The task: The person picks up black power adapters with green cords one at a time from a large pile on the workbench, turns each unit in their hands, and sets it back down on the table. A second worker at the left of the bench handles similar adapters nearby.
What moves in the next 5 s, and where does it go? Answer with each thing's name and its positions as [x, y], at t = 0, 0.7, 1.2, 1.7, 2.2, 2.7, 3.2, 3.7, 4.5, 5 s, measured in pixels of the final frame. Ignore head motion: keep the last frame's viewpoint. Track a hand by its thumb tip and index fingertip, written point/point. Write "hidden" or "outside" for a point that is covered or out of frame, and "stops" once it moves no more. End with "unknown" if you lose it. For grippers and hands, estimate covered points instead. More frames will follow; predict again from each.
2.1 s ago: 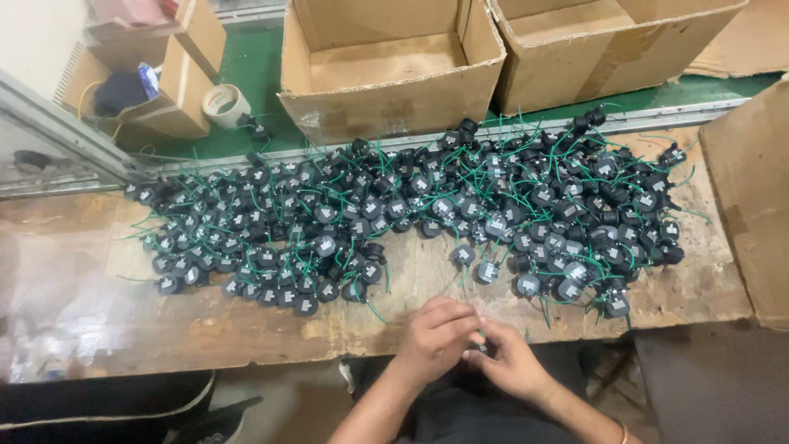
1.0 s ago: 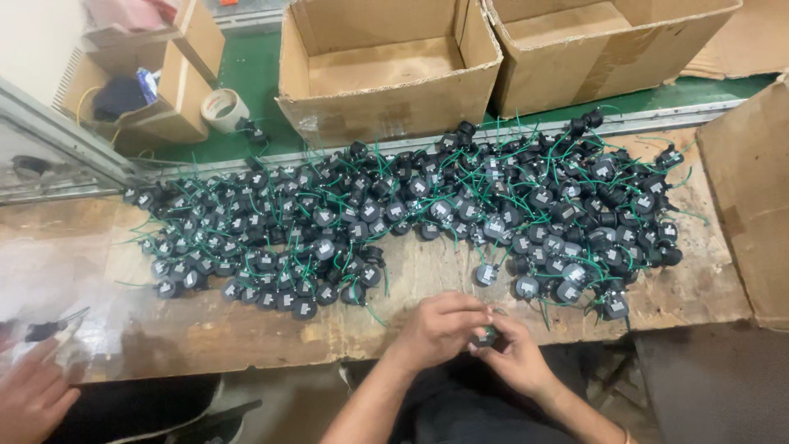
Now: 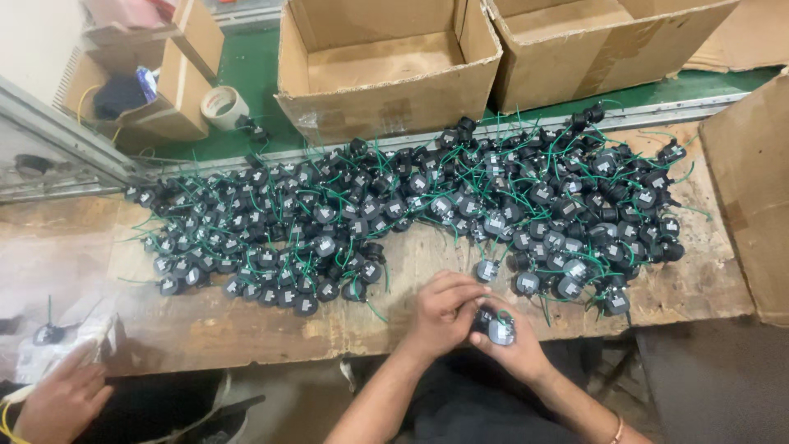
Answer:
black adapter with green cord: [501, 329] [497, 313] [490, 304] [493, 302] [499, 313] [516, 315] [778, 263] hidden hidden hidden
black adapter with green cord: hidden [387, 216] [451, 298] [472, 315] [474, 322] [490, 325] hidden hidden hidden hidden
black adapter with green cord: hidden hidden [420, 260] [441, 263] [441, 263] [441, 263] [441, 263] [441, 263] [441, 263] [435, 284]
black adapter with green cord: hidden hidden hidden hidden hidden hidden hidden [432, 312] [482, 347] [498, 326]
left hand: [461, 289]/[469, 281] [423, 244]/[414, 233] [436, 268]/[439, 263] [460, 311]/[466, 303] [449, 302]/[459, 290] [458, 324]/[472, 300] [429, 306]/[429, 298] [433, 309]/[429, 302] [470, 316]/[470, 304] [448, 288]/[448, 280]
right hand: [475, 337]/[478, 303] [501, 332]/[499, 303] [492, 324]/[486, 293] [481, 322]/[487, 290] [483, 333]/[491, 299] [507, 337]/[506, 305] [747, 306]/[759, 283] unknown

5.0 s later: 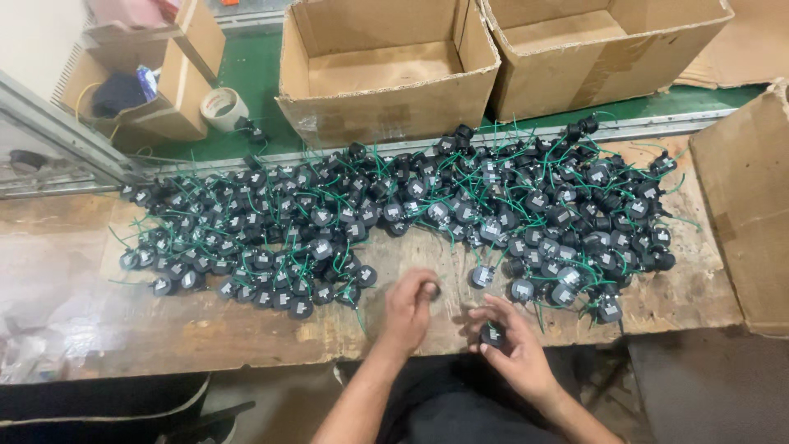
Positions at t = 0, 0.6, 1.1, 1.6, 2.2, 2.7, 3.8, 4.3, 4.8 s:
black adapter with green cord: [430, 290] [476, 347] [495, 332] hidden hidden hidden hidden hidden hidden
black adapter with green cord: [492, 333] [493, 350] hidden hidden hidden hidden hidden hidden hidden
black adapter with green cord: hidden hidden [469, 247] [483, 324] [504, 321] [498, 326] [487, 343] [516, 327] [511, 329]
black adapter with green cord: hidden hidden hidden hidden hidden [451, 287] [464, 340] [494, 323] [488, 327]
left hand: [442, 294]/[443, 286] [477, 319]/[467, 311] [454, 268]/[465, 258] [466, 315]/[475, 308] [435, 252]/[430, 242] [442, 263]/[445, 250] [466, 324]/[454, 316] [459, 375]/[543, 352] [186, 353]/[185, 342]
right hand: [480, 350]/[481, 301] [466, 357]/[469, 331] [478, 340]/[478, 310] [468, 336]/[470, 307] [468, 328]/[490, 315] [472, 331]/[470, 293] [462, 354]/[458, 325] [495, 344]/[482, 318] [494, 347]/[479, 319]

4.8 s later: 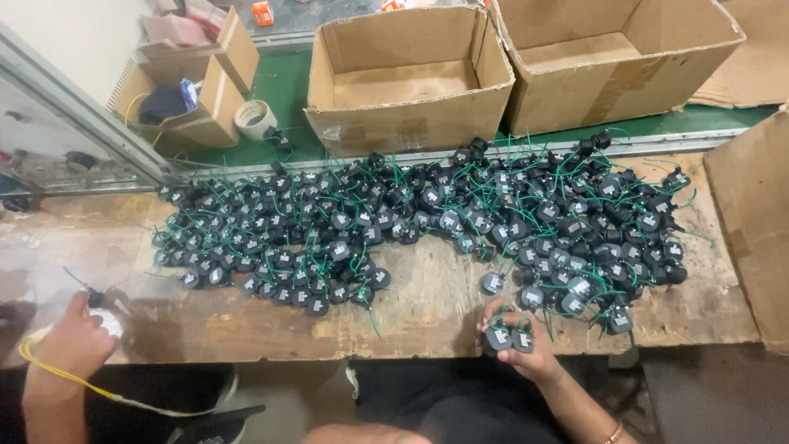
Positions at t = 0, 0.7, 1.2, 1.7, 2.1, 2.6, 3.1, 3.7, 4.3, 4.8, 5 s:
black adapter with green cord: [521, 339] [520, 340] [584, 306] hidden hidden hidden hidden hidden hidden hidden hidden
black adapter with green cord: [498, 337] [496, 338] [561, 312] hidden hidden hidden hidden hidden hidden hidden hidden
black adapter with green cord: [317, 305] [317, 305] [317, 305] [317, 305] [317, 305] hidden hidden [456, 328] [472, 335] [452, 346] [453, 340]
left hand: [207, 346]/[206, 336] [120, 311]/[126, 308] [125, 317]/[130, 314] [375, 366]/[373, 368] [337, 320]/[313, 297] [367, 314]/[361, 306] [424, 334]/[419, 324] [446, 329]/[456, 315] [386, 323]/[376, 322] [359, 304]/[347, 296] [355, 302]/[349, 294]
right hand: [504, 356]/[490, 329] [498, 360]/[485, 329] [581, 327]/[565, 292] [774, 233]/outside [616, 312]/[610, 292] [451, 349]/[440, 335] [455, 355]/[449, 311] [446, 342]/[442, 318] [450, 347]/[454, 329] [440, 350]/[432, 335] [438, 353]/[432, 323]

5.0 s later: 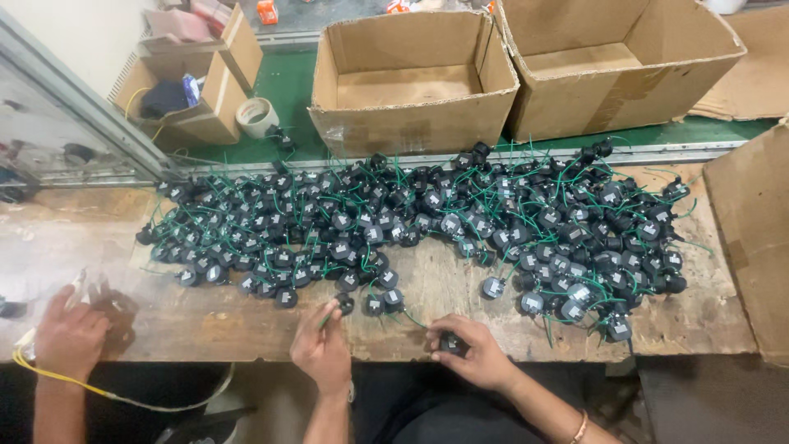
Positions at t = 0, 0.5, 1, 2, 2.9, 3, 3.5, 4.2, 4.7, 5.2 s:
black adapter with green cord: [451, 344] [467, 345] [463, 348] hidden hidden hidden hidden hidden hidden hidden
black adapter with green cord: [344, 303] [449, 337] [443, 348] hidden hidden hidden hidden hidden hidden hidden
black adapter with green cord: [374, 305] [374, 305] [374, 305] [445, 339] [482, 338] [474, 351] [478, 345] [483, 340] [470, 355] [500, 330]
black adapter with green cord: [392, 300] [392, 300] [392, 300] [392, 300] [392, 300] [392, 300] [381, 314] [461, 329] [449, 345] [480, 320]
black adapter with green cord: [387, 279] [387, 279] [387, 279] [387, 279] [387, 279] [387, 279] [387, 279] [387, 279] [387, 279] [405, 283]
left hand: [352, 304]/[347, 296] [438, 338]/[439, 329] [435, 337]/[433, 334] [419, 333]/[421, 326] [372, 319]/[377, 301] [375, 323]/[385, 301] [388, 316]/[380, 300] [440, 324]/[441, 317] [424, 329]/[411, 323] [381, 297]/[380, 290]
right hand: [435, 357]/[429, 327] [444, 354]/[439, 329] [444, 363]/[441, 331] [443, 365]/[439, 329] [451, 358]/[464, 340] [444, 366]/[459, 350] [448, 361]/[458, 348] [451, 356]/[445, 326] [440, 362]/[442, 333] [473, 340]/[464, 314]

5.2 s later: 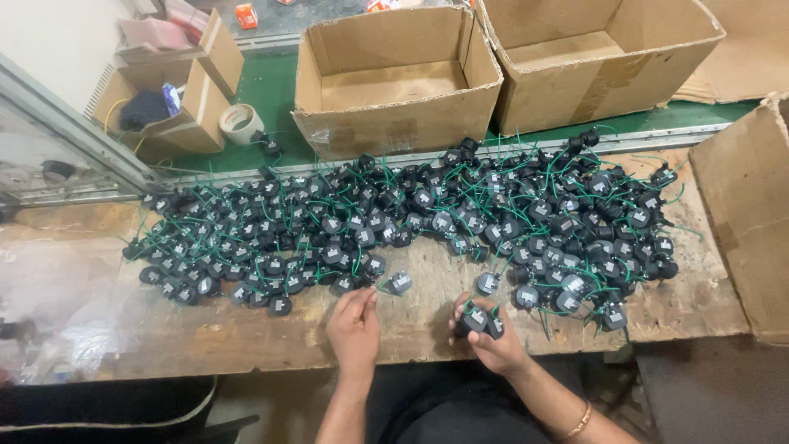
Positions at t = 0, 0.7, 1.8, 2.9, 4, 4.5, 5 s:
black adapter with green cord: [475, 318] [476, 308] [492, 289] hidden hidden hidden hidden
black adapter with green cord: [398, 284] [453, 328] [471, 308] [485, 287] [501, 310] hidden hidden
black adapter with green cord: [374, 265] [374, 265] [364, 292] [464, 310] [470, 323] hidden hidden
black adapter with green cord: [341, 284] [341, 284] [341, 284] [341, 284] [341, 284] [342, 292] [348, 307]
left hand: [377, 299]/[376, 291] [432, 318]/[440, 310] [375, 312]/[366, 291] [444, 308]/[444, 300] [408, 322]/[402, 316] [350, 302]/[325, 292] [358, 301]/[335, 291]
right hand: [471, 336]/[461, 311] [467, 332]/[460, 303] [488, 307]/[473, 286] [467, 327]/[465, 290] [480, 337]/[489, 295] [673, 265]/[689, 240] [515, 310]/[513, 300]

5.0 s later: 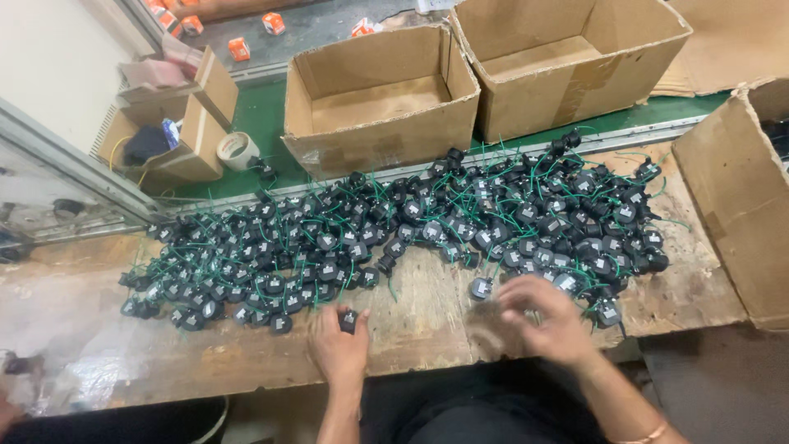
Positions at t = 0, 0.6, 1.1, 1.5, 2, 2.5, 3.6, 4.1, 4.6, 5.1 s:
black adapter with green cord: [349, 321] [432, 336] [436, 336] [438, 350] [442, 354] [442, 341] [462, 346] [461, 323] hidden hidden
black adapter with green cord: [367, 277] [367, 277] [367, 277] [367, 277] [375, 293] [379, 304] [441, 349] hidden hidden hidden
black adapter with green cord: hidden hidden hidden hidden [395, 284] [395, 284] [395, 284] [400, 307] [447, 333] [473, 336]
left hand: [361, 315]/[338, 306] [422, 330]/[399, 294] [442, 347]/[442, 337] [412, 331]/[405, 326] [379, 307]/[365, 297] [385, 308]/[370, 290] [428, 332]/[425, 314] [403, 303]/[407, 292] [438, 342]/[434, 334] [364, 314]/[353, 312]
right hand: [516, 313]/[513, 304] [425, 358]/[421, 333] [429, 352]/[421, 336] [429, 358]/[425, 341] [431, 360]/[419, 342] [428, 356]/[420, 329] [443, 359]/[437, 329] [444, 339]/[439, 311] [437, 356]/[435, 327] [441, 357]/[452, 338]

